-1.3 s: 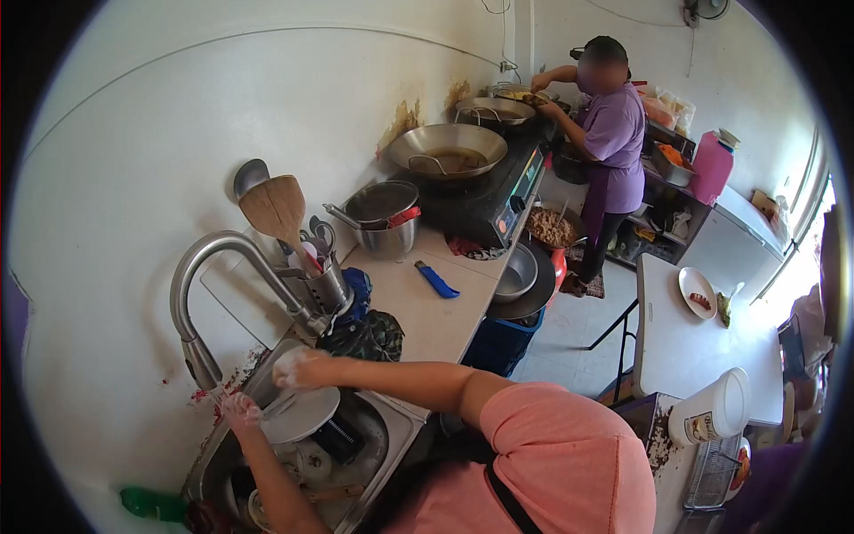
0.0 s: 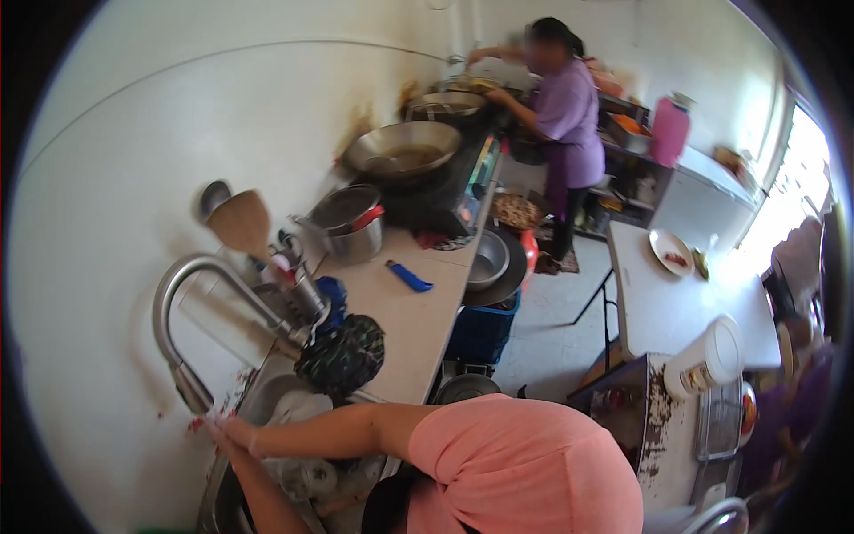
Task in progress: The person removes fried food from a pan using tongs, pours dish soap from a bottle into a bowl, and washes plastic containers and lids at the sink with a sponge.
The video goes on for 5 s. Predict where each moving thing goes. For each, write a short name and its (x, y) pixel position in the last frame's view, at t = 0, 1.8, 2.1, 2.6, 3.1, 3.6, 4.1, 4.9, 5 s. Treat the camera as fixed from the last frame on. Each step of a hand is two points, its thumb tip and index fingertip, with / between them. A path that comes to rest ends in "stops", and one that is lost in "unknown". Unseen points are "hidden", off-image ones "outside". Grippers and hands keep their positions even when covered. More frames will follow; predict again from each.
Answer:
left hand: (214, 422)/(221, 413) (285, 333)/(295, 330) (279, 337)/(289, 334) (255, 359)/(264, 354) (226, 430)/(232, 419) (227, 426)/(230, 411) (218, 422)/(234, 411) (220, 422)/(218, 417) (222, 418)/(220, 412)
right hand: (212, 424)/(208, 430) (238, 377)/(235, 385) (236, 377)/(233, 385) (228, 392)/(224, 398) (220, 450)/(236, 431) (221, 403)/(221, 407) (222, 427)/(217, 418) (327, 342)/(328, 316) (319, 337)/(322, 311)

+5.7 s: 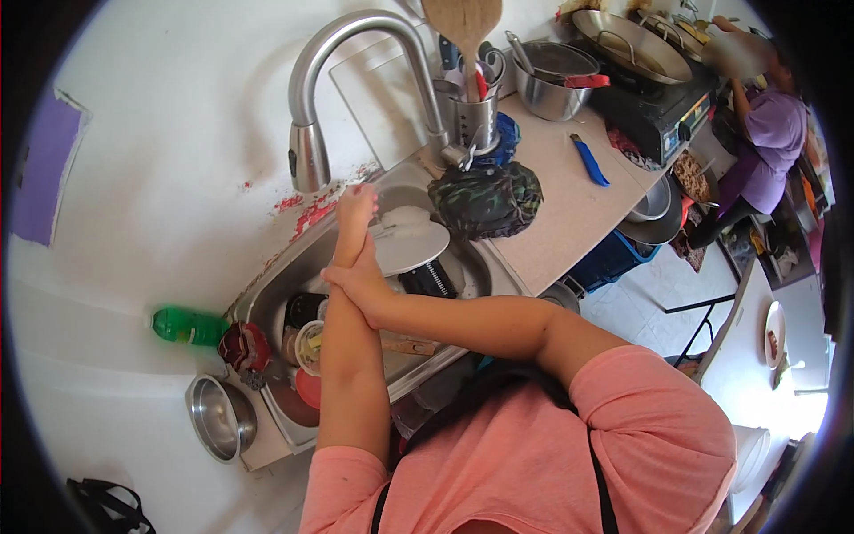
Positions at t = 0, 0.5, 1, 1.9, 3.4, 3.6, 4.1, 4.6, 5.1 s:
metal tongs with red handles: (571, 81) (571, 81) (571, 81) (571, 81) (571, 81) (571, 81) (592, 81) (673, 134) (734, 53)
left hand: (366, 184)/(366, 188) (342, 225)/(354, 205) (383, 268)/(358, 238) (680, 307)/(681, 321) (639, 232)/(633, 221) (580, 133)/(572, 136) (587, 87)/(581, 79) (592, 97)/(581, 85) (593, 122)/(580, 122)
right hand: (325, 265)/(354, 230) (335, 194)/(337, 202) (484, 217)/(475, 212) (692, 278)/(687, 261) (679, 209)/(650, 207) (644, 119)/(618, 123) (606, 77)/(600, 79) (721, 166)/(691, 152) (761, 81)/(746, 85)

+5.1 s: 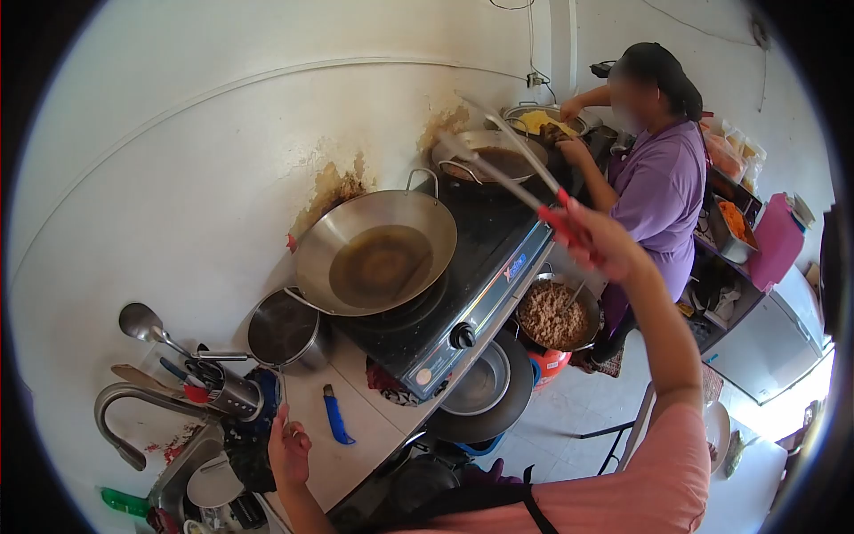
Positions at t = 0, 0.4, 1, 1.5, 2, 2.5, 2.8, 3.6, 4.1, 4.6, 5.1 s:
metal tongs with red handles: (518, 171) (526, 154) (507, 168) (505, 155) (504, 166) (497, 167) (502, 160) (503, 154) (514, 147) (512, 150) (516, 139)
golden-brown piece of fried food: hidden hidden (463, 169) (464, 160) (464, 164) (461, 163) (465, 161) (467, 148) (476, 125) (475, 124) (480, 111)
left hand: (274, 421)/(284, 408) (264, 444)/(274, 439) (270, 442)/(276, 435) (271, 441)/(277, 434) (273, 443)/(278, 436) (272, 443)/(278, 436) (270, 443)/(276, 437) (268, 444)/(275, 437) (270, 439)/(277, 431) stops
right hand: (570, 201)/(545, 222) (532, 150)/(555, 163) (518, 158)/(537, 169) (528, 159)/(539, 158) (528, 167)/(538, 159) (519, 170)/(531, 162) (525, 164)/(537, 157) (523, 164)/(538, 161) (537, 166)/(552, 167) (534, 168)/(544, 179) (538, 163)/(551, 166)

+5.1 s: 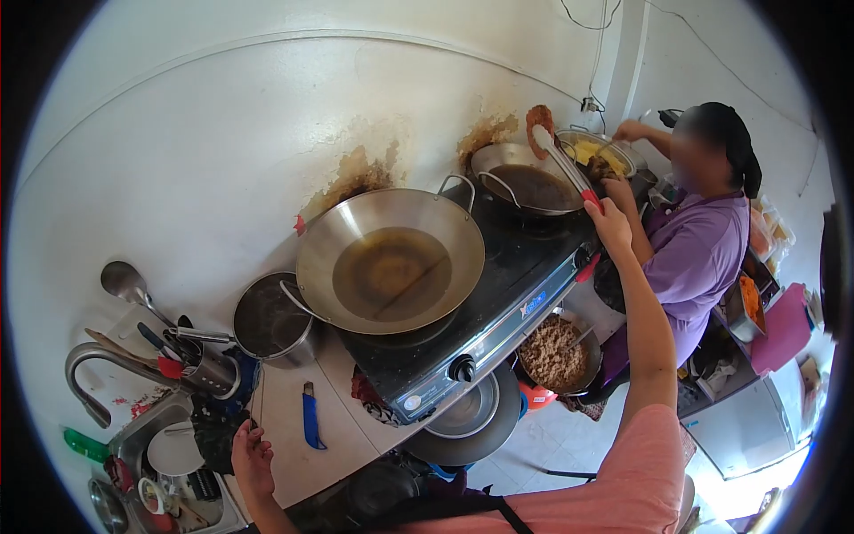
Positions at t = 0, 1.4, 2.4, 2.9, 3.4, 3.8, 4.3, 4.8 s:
metal tongs with red handles: (568, 168) (570, 187) (567, 195) stops
golden-brown piece of fried food: (539, 129) (542, 149) stops
left hand: (239, 432)/(246, 423) (238, 438)/(243, 429) (234, 448)/(239, 437) (233, 444)/(238, 434) (236, 440)/(240, 430) (236, 441)/(240, 431) (235, 443)/(237, 433) (232, 448)/(235, 437)
right hand: (587, 203)/(598, 208) (586, 217)/(599, 224) (584, 224)/(597, 231) (582, 221)/(596, 227) (582, 222)/(594, 227) stops

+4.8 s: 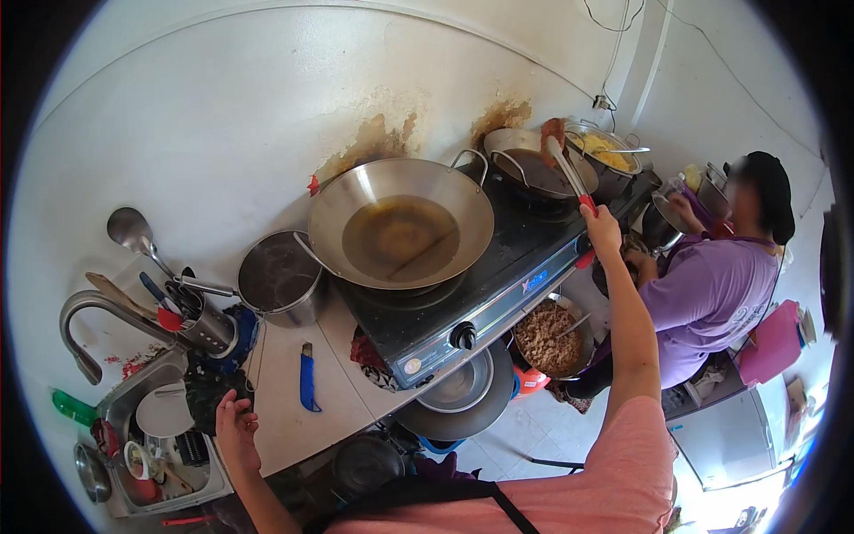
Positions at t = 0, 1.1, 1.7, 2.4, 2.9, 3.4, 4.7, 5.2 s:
metal tongs with red handles: (572, 176) (572, 175) (570, 180) (505, 213) (270, 349) outside hidden hidden
golden-brown piece of fried food: (552, 139) (553, 142) (552, 141) (444, 134) (178, 315) hidden hidden hidden
left hand: (227, 403)/(230, 393) (213, 414)/(218, 403) (211, 414)/(214, 402) (195, 411)/(203, 399) (173, 438)/(184, 426) (193, 460)/(209, 454) (291, 516)/(309, 512) (250, 477)/(266, 468)
right hand: (584, 205)/(594, 216) (582, 202)/(586, 219) (579, 207)/(593, 218) (522, 274)/(505, 303) (256, 439)/(267, 456) outside unknown

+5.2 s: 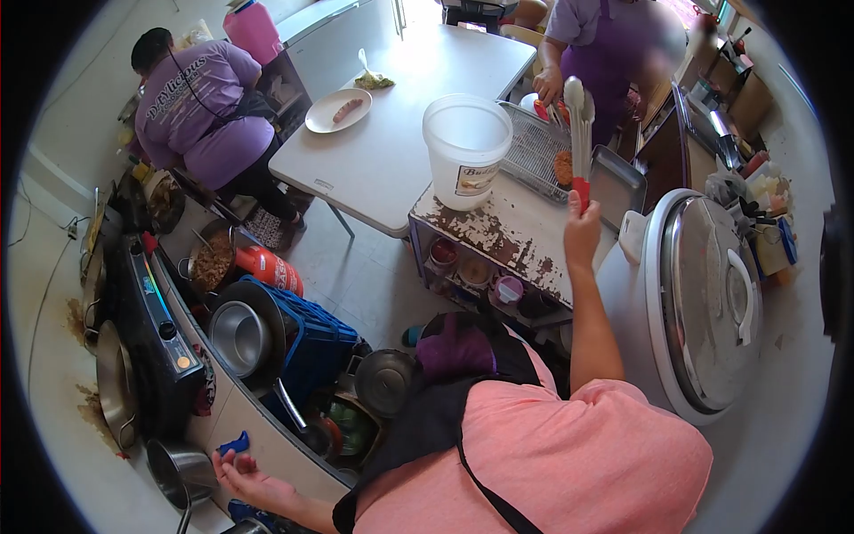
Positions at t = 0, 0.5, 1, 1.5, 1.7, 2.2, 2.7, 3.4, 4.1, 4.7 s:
metal tongs with red handles: (580, 147) (281, 223) (197, 443) (204, 478) (196, 479) (178, 473) stops
round wire mesh strainer: (166, 473) (166, 473) (166, 473) (155, 484) (152, 491) (158, 475) (141, 479) (100, 458) (67, 280) (75, 268)
left hand: (223, 468)/(213, 454) outside (206, 500)/(207, 493) (187, 526)/(177, 520) (183, 521)/(172, 511) (182, 490)/(176, 477) (173, 493)/(162, 483) (132, 461)/(126, 456) (127, 274)/(122, 276) (242, 430)/(233, 450)
right hand: (570, 194)/(582, 205) (338, 284)/(339, 258) (233, 454)/(248, 459) (204, 474)/(233, 494) (182, 474)/(206, 500) (149, 420)/(170, 443) (127, 242)/(126, 243) (129, 243)/(126, 234) (90, 259)/(90, 270) (78, 247)/(79, 246)

